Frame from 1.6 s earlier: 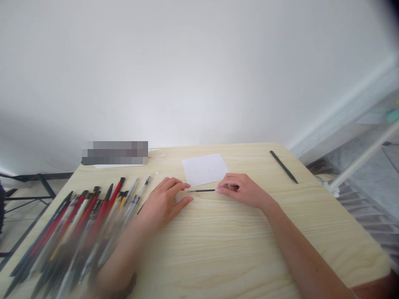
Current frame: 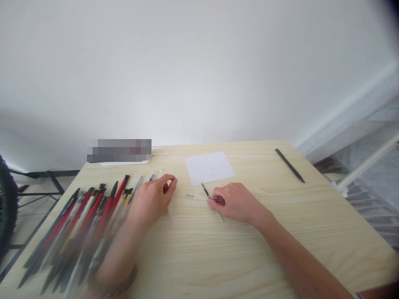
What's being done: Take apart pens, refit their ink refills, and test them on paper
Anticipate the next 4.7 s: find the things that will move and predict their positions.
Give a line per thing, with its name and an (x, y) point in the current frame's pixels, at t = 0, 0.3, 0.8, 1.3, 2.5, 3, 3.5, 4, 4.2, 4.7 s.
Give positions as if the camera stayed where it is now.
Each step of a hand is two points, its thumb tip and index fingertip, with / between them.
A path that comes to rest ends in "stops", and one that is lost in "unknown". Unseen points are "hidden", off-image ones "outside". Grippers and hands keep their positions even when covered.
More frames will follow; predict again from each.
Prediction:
clear pen barrel with black clicker: (219, 199) (214, 201) (216, 194) (221, 190) (218, 194) (217, 195) stops
left hand: (176, 183)/(175, 184) (175, 182)/(173, 183) (182, 198)/(179, 191) (182, 194)/(180, 188) (183, 191)/(181, 190) (183, 190)/(181, 191) (182, 190)/(181, 190) stops
right hand: (212, 200)/(221, 206) (207, 201)/(215, 207) (209, 196)/(211, 200) (218, 192)/(208, 177) (220, 197)/(222, 196) (222, 203)/(224, 199) (227, 192)/(216, 195) (226, 193)/(217, 198) (224, 194)/(216, 198) (216, 192)/(209, 194)

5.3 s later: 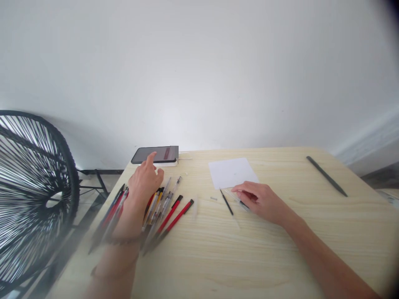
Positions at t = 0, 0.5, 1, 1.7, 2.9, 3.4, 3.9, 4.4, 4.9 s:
left hand: (161, 168)/(156, 153) (163, 168)/(161, 157) (198, 184)/(204, 184) (190, 193)/(205, 196) (194, 196)/(199, 195) (189, 200)/(201, 202) (204, 204)/(205, 201) (212, 198)/(214, 197) (211, 196)/(214, 193)
right hand: (240, 194)/(233, 195) (241, 194)/(233, 193) (237, 197)/(233, 195) (237, 197)/(231, 192) (243, 191)/(245, 193) (231, 202)/(233, 202) (229, 203)/(234, 207) (227, 208)/(236, 210) (230, 202)/(235, 206)

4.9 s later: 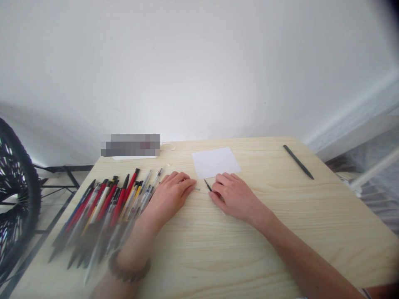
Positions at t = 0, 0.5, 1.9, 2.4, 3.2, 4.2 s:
black ink refill: (214, 196) (202, 204) (195, 206) (194, 205) (194, 203) (196, 198)
translucent pen front barrel: hidden hidden (178, 232) (177, 226) (180, 216) (188, 202)
left hand: (193, 186)/(197, 184) (183, 179)/(188, 177) (183, 178)/(189, 176) (176, 177)/(181, 176) (161, 215)/(159, 213) (180, 174)/(182, 178)
right hand: (212, 191)/(217, 196) (183, 261)/(171, 263) (181, 240)/(182, 237) (185, 235)/(183, 235) (190, 224)/(187, 223) (198, 208)/(198, 209)

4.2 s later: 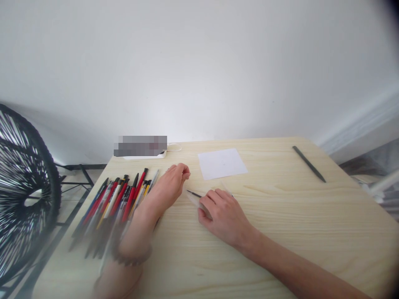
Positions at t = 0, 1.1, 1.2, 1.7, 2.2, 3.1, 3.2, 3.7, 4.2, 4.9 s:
black ink refill: (202, 198) (205, 199) (206, 199) (213, 185) (224, 176) (215, 183) (215, 183) (215, 185) stops
translucent pen front barrel: (194, 201) (195, 190) (194, 188) (188, 180) (195, 200) stops
left hand: (187, 174)/(188, 178) (191, 178)/(194, 177) (189, 176)/(191, 176) (182, 172)/(184, 170) (189, 177)/(191, 178) (194, 182)/(196, 183) (197, 184)/(198, 184) (202, 189)/(198, 184) (202, 189)/(201, 185) (203, 193)/(205, 186)
right hand: (203, 207)/(203, 209) (201, 202)/(201, 192) (203, 200)/(201, 194) (215, 188)/(210, 182) (227, 177)/(221, 176) (218, 185)/(211, 182) (217, 186)/(210, 183) (216, 189)/(209, 185) (217, 189)/(210, 186) (213, 193)/(209, 190)

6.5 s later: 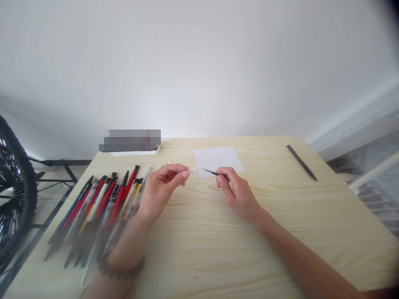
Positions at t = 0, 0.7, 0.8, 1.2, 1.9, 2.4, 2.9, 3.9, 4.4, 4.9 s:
black ink refill: (221, 175) (220, 176) (220, 176) (218, 178) (212, 180) (210, 182) (205, 180) (194, 182) (194, 181) (192, 179)
clear pen barrel with black clicker: (226, 192) (226, 192) (226, 192) (226, 192) (226, 192) (226, 192) (226, 192) (226, 192) (226, 184) (225, 175)
translucent pen front barrel: (189, 170) (186, 170) (186, 170) (186, 170) (194, 174) (196, 178) (192, 177) (188, 184) hidden hidden
left hand: (189, 175)/(187, 171) (184, 174)/(178, 163) (184, 173)/(178, 163) (184, 174)/(178, 163) (193, 180)/(185, 166) (202, 183)/(197, 175) (199, 183)/(190, 175) (199, 185)/(202, 182) (196, 183)/(197, 181) (194, 181)/(197, 178)
right hand: (220, 180)/(216, 176) (220, 181)/(214, 178) (220, 181)/(214, 178) (219, 181)/(213, 180) (214, 186)/(208, 182) (216, 188)/(214, 173) (214, 184)/(217, 175) (218, 185)/(224, 182) (222, 184)/(223, 188) (225, 178)/(221, 177)

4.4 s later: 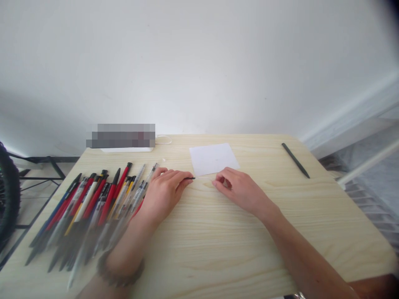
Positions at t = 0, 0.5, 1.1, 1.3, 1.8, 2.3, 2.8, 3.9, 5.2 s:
black ink refill: (189, 179) (187, 176) (194, 183) stops
clear pen barrel with black clicker: (222, 182) (221, 173) (214, 184) (215, 184) (212, 177) stops
left hand: (191, 181)/(192, 178) (189, 179)/(192, 175) (196, 187)/(201, 179) (198, 188)/(201, 176) (194, 184)/(195, 177) (194, 186)/(195, 178) stops
right hand: (217, 182)/(219, 185) (221, 175)/(216, 174) (210, 187)/(204, 183) (210, 187)/(204, 183) (213, 182)/(211, 178) (216, 180)/(215, 184) (217, 181)/(214, 176) (217, 179)/(219, 186) (214, 185)/(211, 173)

